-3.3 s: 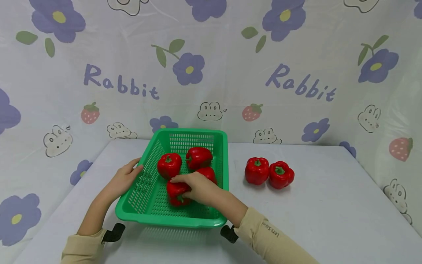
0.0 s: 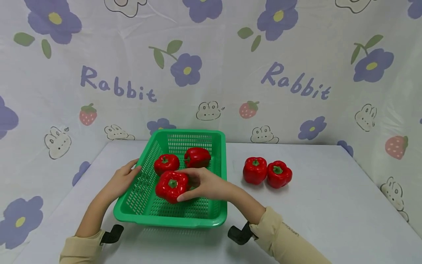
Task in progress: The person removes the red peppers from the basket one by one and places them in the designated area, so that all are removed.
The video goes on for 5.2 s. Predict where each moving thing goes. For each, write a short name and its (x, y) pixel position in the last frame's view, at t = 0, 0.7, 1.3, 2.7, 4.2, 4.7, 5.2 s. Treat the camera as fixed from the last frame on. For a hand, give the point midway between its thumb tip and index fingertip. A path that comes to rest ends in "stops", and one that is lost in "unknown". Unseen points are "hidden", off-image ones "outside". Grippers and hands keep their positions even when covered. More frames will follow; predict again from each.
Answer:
red bell pepper: (172, 186) (202, 165) (239, 154) (311, 158) (307, 174) stops
right hand: (183, 180) (212, 163) (247, 151) (311, 155) (311, 169) (307, 168) (307, 168)

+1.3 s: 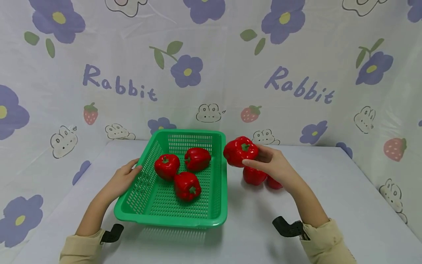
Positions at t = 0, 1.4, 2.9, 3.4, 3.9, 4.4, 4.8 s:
red bell pepper: (241, 152) (311, 157) (308, 174) stops
right hand: (247, 151) (311, 156) (310, 170) (307, 169) (307, 169) (311, 163) (309, 156)

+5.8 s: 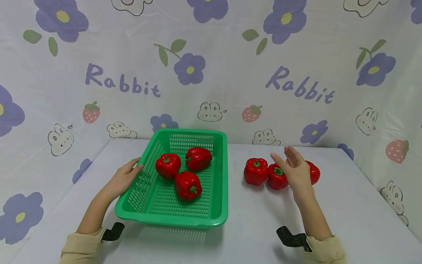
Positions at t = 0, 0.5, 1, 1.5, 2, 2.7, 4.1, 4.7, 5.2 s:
right hand: (280, 148) (260, 148) (237, 151) (221, 153) (216, 154) (202, 159) (194, 180) (193, 183) (194, 184)

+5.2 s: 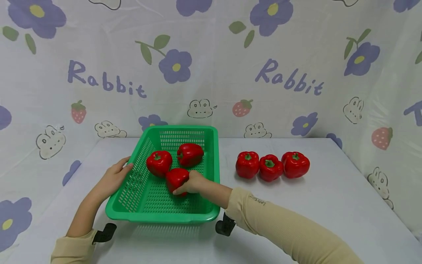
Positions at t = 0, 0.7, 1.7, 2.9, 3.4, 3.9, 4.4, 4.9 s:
red bell pepper: (177, 181) (173, 176) (150, 202) (150, 202) (148, 202) (146, 201) (145, 193) (157, 183)
right hand: (187, 181) (183, 174) (179, 176) (166, 189) (166, 193) (164, 192) (162, 179) (172, 167)

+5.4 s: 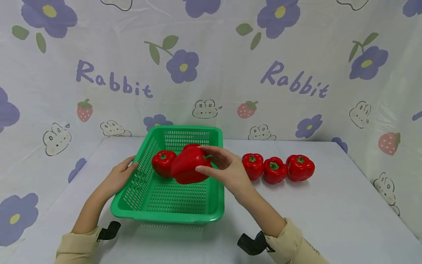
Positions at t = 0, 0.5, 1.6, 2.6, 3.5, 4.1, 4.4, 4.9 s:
red bell pepper: (191, 166) (229, 159) (255, 186) (256, 191) (254, 192) (257, 190) stops
right hand: (206, 154) (241, 150) (257, 174) (255, 179) (257, 180) (257, 179) (258, 173) (252, 162)

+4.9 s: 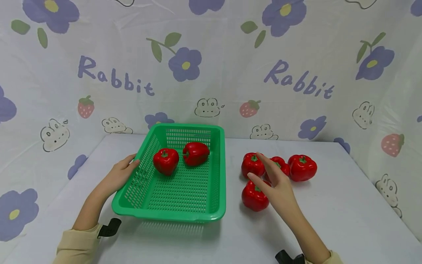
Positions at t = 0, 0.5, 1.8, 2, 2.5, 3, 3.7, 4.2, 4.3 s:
right hand: (254, 162) (237, 147) (198, 129) (197, 126) (185, 131) (181, 138) (176, 150) (176, 154) (177, 154)

